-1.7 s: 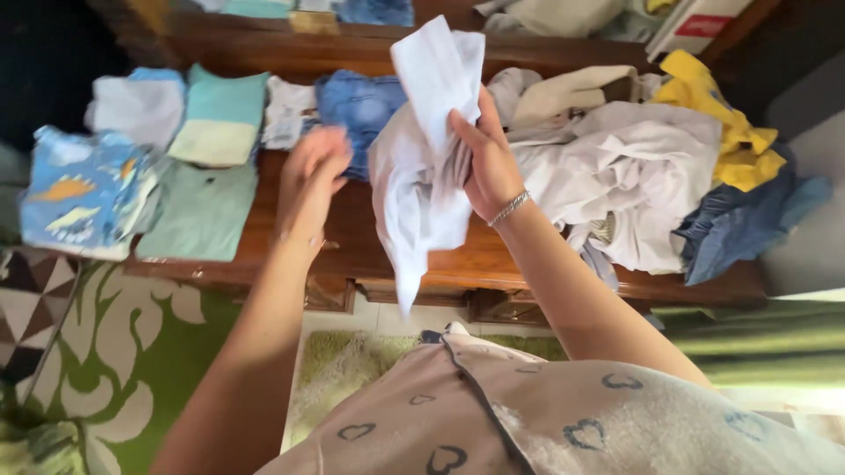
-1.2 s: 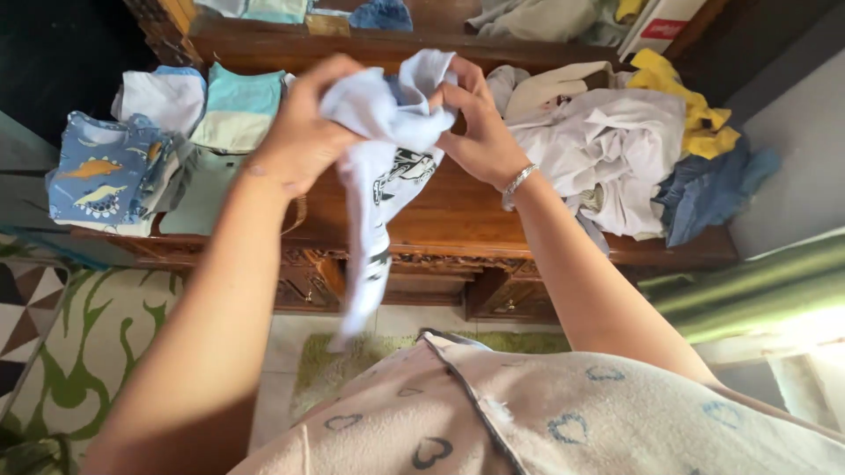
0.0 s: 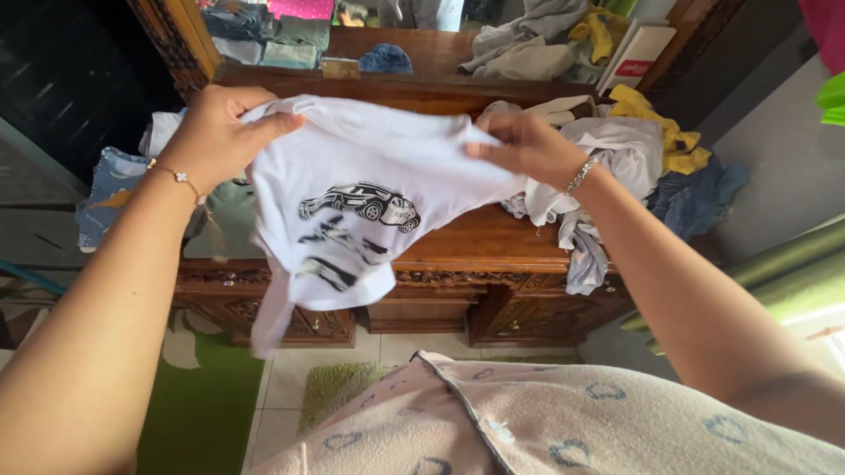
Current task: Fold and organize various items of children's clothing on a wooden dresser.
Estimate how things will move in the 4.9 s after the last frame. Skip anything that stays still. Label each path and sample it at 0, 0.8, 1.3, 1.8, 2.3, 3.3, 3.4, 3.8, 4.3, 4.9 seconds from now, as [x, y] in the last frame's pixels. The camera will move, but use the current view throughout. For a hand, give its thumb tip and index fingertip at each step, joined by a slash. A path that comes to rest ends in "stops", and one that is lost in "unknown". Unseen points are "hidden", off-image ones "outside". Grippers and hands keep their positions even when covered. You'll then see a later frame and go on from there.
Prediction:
white T-shirt with vehicle prints: [359, 198] [385, 176] [402, 195] [418, 144] [411, 121] [385, 176] [390, 179] [383, 190] [386, 197] [429, 172]
left hand: [303, 127]/[296, 121] [274, 85]/[267, 100] [296, 81]/[275, 123] [312, 16]/[290, 22] outside [234, 91]/[318, 105] [215, 131]/[303, 127] [255, 121]/[266, 134] [283, 169]/[295, 171] [305, 153]/[309, 135]
right hand: [470, 133]/[476, 128] [516, 92]/[523, 100] [528, 88]/[535, 104] [571, 37]/[567, 46] [551, 22]/[561, 13] [482, 123]/[448, 138] [495, 115]/[461, 123] [523, 105]/[509, 128] [474, 156]/[476, 160] [567, 145]/[543, 129]

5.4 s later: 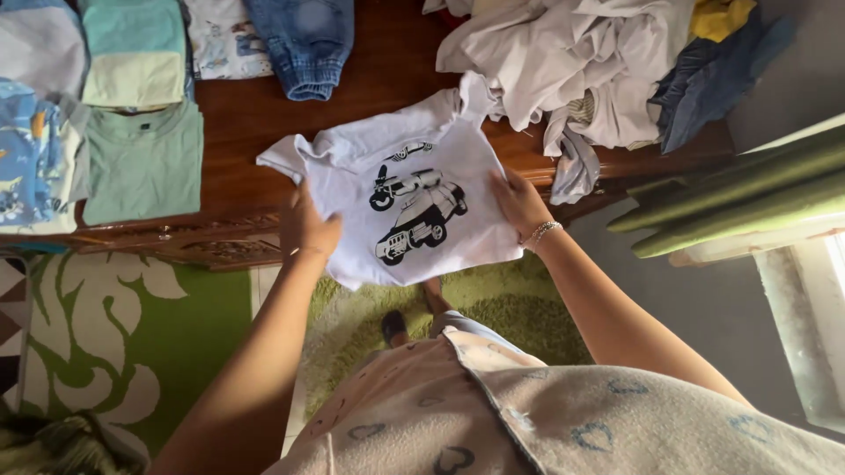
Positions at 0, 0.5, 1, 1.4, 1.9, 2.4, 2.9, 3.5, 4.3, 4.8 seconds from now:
white T-shirt with vehicle prints: [407, 195] [434, 187] [370, 68] [381, 136] [348, 124] [338, 132] [334, 151] [342, 162] [362, 170] [354, 165]
left hand: [334, 216]/[313, 183] [342, 164]/[327, 139] [231, 91]/[233, 78] [289, 221]/[291, 207] [245, 187]/[250, 182] [230, 184]/[213, 166] [235, 154]/[213, 158] [227, 110]/[227, 106] [257, 146]/[236, 142] [240, 137]/[223, 132]
right hand: [496, 175]/[486, 183] [483, 121]/[476, 120] [519, 94]/[513, 83] [491, 195]/[491, 187] [465, 178]/[467, 170] [459, 143]/[469, 126] [427, 131]/[440, 113] [417, 116]/[423, 103] [456, 120]/[467, 113] [450, 114]/[451, 103]

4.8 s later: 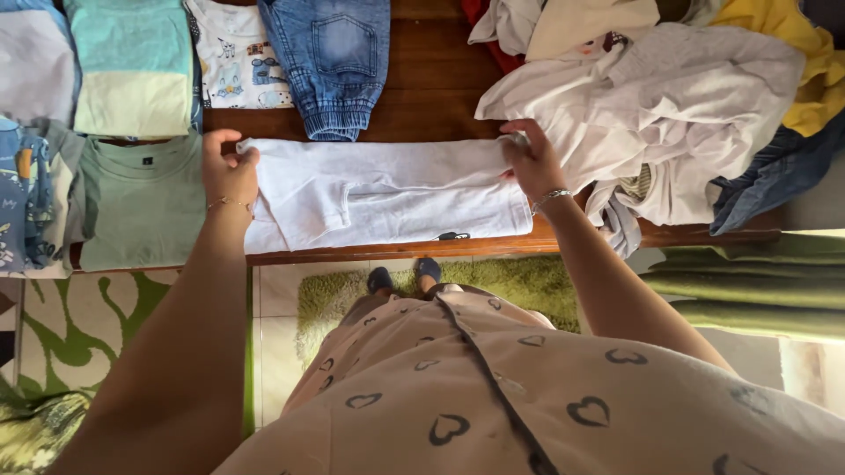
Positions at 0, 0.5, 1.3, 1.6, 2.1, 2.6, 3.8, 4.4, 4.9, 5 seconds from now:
white shorts with car print: [687, 92] [687, 92] [687, 92] [687, 92] [687, 92] [687, 92] [654, 112] [518, 69] outside [448, 3]
left hand: [254, 150]/[234, 143] [264, 156]/[254, 133] [247, 169]/[236, 151] [247, 174]/[232, 147] [312, 206]/[309, 173] [303, 218]/[295, 186] [536, 163]/[532, 153] [680, 113]/[658, 25] outside outside
right hand: [504, 147]/[506, 132] [493, 155]/[485, 144] [504, 126]/[502, 114] [496, 142]/[514, 146] [474, 158]/[474, 126] [457, 174]/[475, 139] [754, 91]/[798, 80] outside outside outside

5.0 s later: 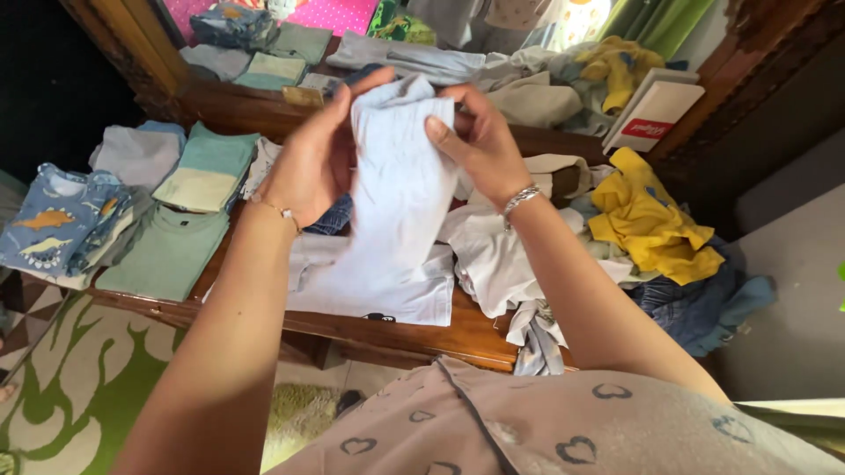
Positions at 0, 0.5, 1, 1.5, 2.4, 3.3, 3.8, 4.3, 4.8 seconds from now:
white shorts with car print: [396, 185] [434, 171] [393, 167] [374, 152] [396, 148] [346, 175] [322, 245] [363, 311] [364, 305]
left hand: [352, 97]/[384, 73] [366, 160]/[359, 163] [327, 96]/[322, 91] [301, 76]/[300, 54] [290, 76]/[289, 55] [335, 144]/[340, 103] [237, 201]/[216, 171] [282, 298]/[265, 301] [292, 295]/[277, 278]
right hand: [424, 127]/[435, 104] [453, 60]/[452, 58] [483, 60]/[490, 59] [459, 110]/[466, 101] [471, 59]/[474, 56] [361, 105]/[366, 90] [396, 237]/[391, 246] [435, 314]/[443, 290] [441, 306]/[464, 268]

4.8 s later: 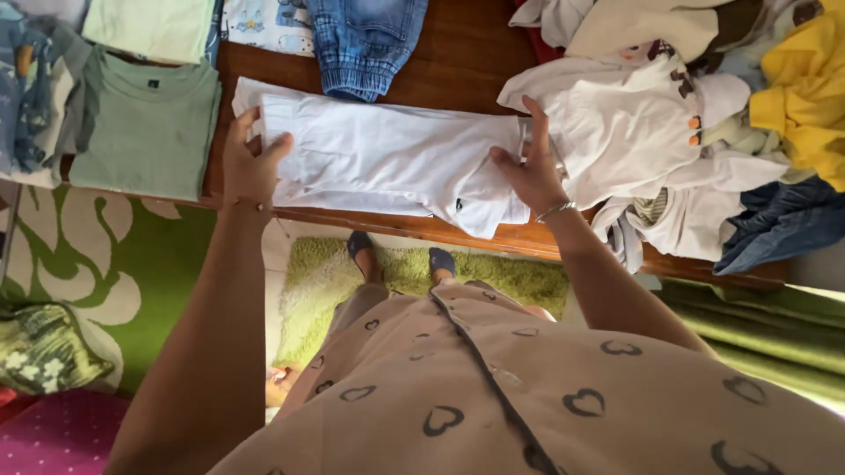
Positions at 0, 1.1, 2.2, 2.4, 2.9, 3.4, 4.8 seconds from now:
white shorts with car print: [389, 156] [380, 167] [373, 152] [368, 169] [373, 149] [362, 164] [344, 163]
left hand: [293, 141]/[267, 115] [248, 176]/[251, 167] [261, 126]/[255, 108] [272, 134]/[254, 114] [270, 191]/[242, 181] [232, 166]/[225, 174] [226, 162]/[227, 143]
right hand: [489, 158]/[523, 105] [474, 217]/[473, 187] [515, 125]/[527, 116] [481, 139]/[508, 126] [434, 239]/[437, 244] [470, 210]/[465, 221] [447, 185]/[441, 202]

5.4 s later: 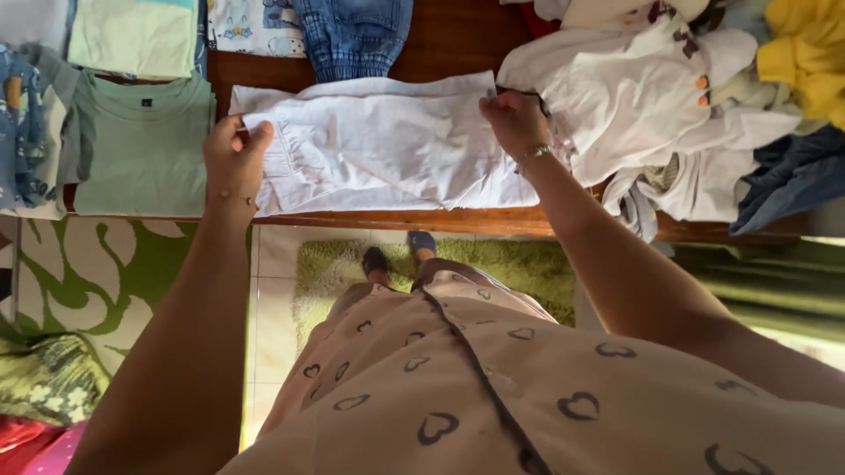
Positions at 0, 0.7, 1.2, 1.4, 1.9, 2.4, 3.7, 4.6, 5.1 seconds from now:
white shorts with car print: [383, 142] [410, 137] [394, 127] [398, 130] [392, 131] [401, 134] [363, 134] [498, 118] [443, 111]
left hand: [268, 129]/[259, 122] [295, 128]/[267, 119] [285, 138]/[256, 109] [291, 136]/[253, 113] [284, 136]/[267, 121] [358, 147]/[348, 110] [342, 164]/[327, 147] [482, 118]/[468, 101] [442, 120]/[427, 107]
right hand: [482, 110]/[490, 115] [504, 82]/[531, 47] [500, 126]/[517, 81] [513, 134]/[538, 117] [514, 150]/[519, 150] [458, 120]/[479, 75] [357, 97]/[326, 124] [547, 106]/[507, 91] [495, 116]/[473, 115]

